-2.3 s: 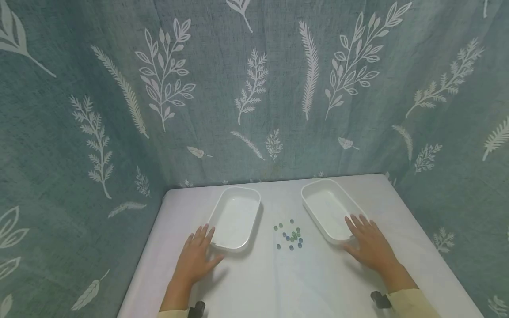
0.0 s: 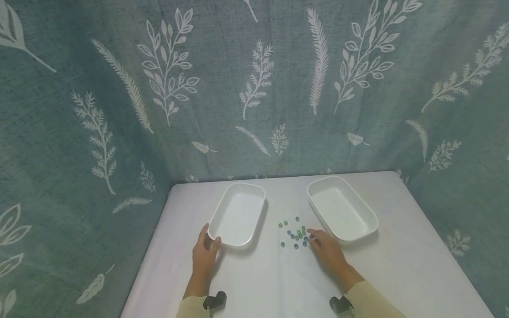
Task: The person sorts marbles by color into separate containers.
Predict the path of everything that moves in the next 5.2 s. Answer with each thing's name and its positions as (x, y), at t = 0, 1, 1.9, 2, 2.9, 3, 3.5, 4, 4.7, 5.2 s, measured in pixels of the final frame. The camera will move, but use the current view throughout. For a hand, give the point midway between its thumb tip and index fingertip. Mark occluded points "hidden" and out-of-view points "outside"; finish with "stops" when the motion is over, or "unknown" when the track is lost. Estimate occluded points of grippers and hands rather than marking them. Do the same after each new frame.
green glass marble: (303, 228) (303, 228) (302, 229) (302, 229) (300, 226) (298, 226) (289, 218) (277, 213) (266, 207) (260, 205)
right hand: (302, 233) (299, 229) (297, 228) (297, 229) (293, 222) (292, 222) (283, 216) (272, 211) (262, 207) (257, 206)

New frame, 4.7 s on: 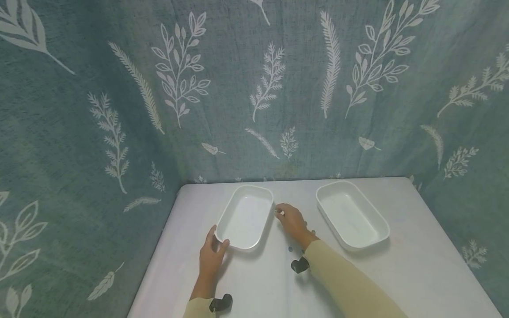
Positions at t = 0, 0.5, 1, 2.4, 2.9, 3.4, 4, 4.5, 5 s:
green glass marble: (277, 210) (271, 209) (267, 207) (254, 243) stops
right hand: (270, 209) (265, 209) (263, 207) (282, 212) (294, 220) (302, 227) stops

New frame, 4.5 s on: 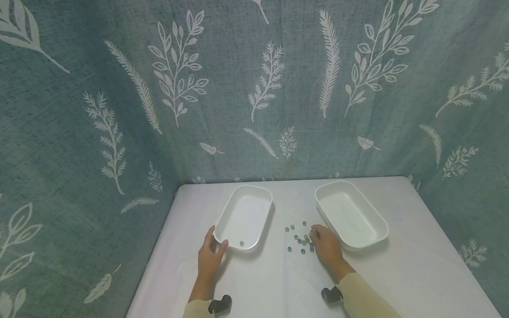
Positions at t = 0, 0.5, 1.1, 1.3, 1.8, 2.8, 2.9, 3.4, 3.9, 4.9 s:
green glass marble: (311, 234) (311, 234) (310, 232) (309, 230) (300, 221) (281, 218) (279, 217) (273, 213) (256, 214) (256, 214)
right hand: (305, 228) (305, 228) (303, 226) (301, 224) (291, 216) (270, 214) (268, 213) (262, 210) (261, 210) (279, 215)

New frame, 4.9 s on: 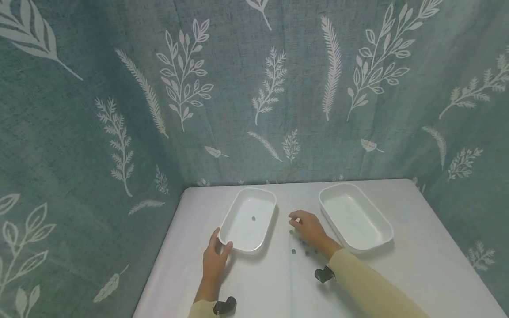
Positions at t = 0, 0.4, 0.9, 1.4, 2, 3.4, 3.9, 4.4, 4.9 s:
right hand: (282, 217) (292, 223) (303, 231) (307, 235) (306, 238) (305, 239) (304, 240) (304, 238) (304, 233)

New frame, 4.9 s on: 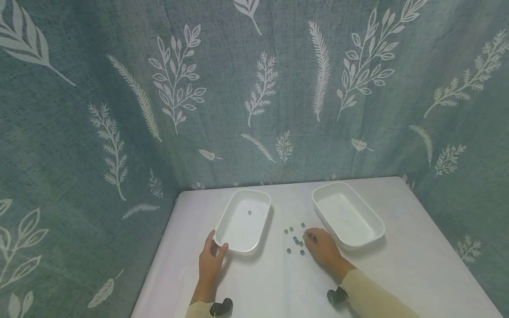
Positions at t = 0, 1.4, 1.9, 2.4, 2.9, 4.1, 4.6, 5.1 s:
green glass marble: (305, 235) (289, 221) (282, 220) (275, 218) (272, 214) (265, 211) stops
right hand: (298, 232) (281, 219) (274, 219) (268, 218) (264, 214) (258, 210) (260, 211) (264, 212)

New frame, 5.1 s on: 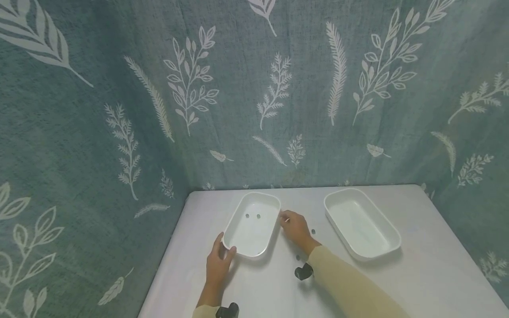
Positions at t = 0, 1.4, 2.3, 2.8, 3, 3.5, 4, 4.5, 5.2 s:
green glass marble: hidden (311, 250) (311, 250) (311, 250) (311, 249) (310, 249) (311, 248) (310, 246) (303, 236)
right hand: (273, 216) (303, 232) (306, 244) (305, 246) (305, 246) (303, 247) (304, 246) (303, 243) (295, 233)

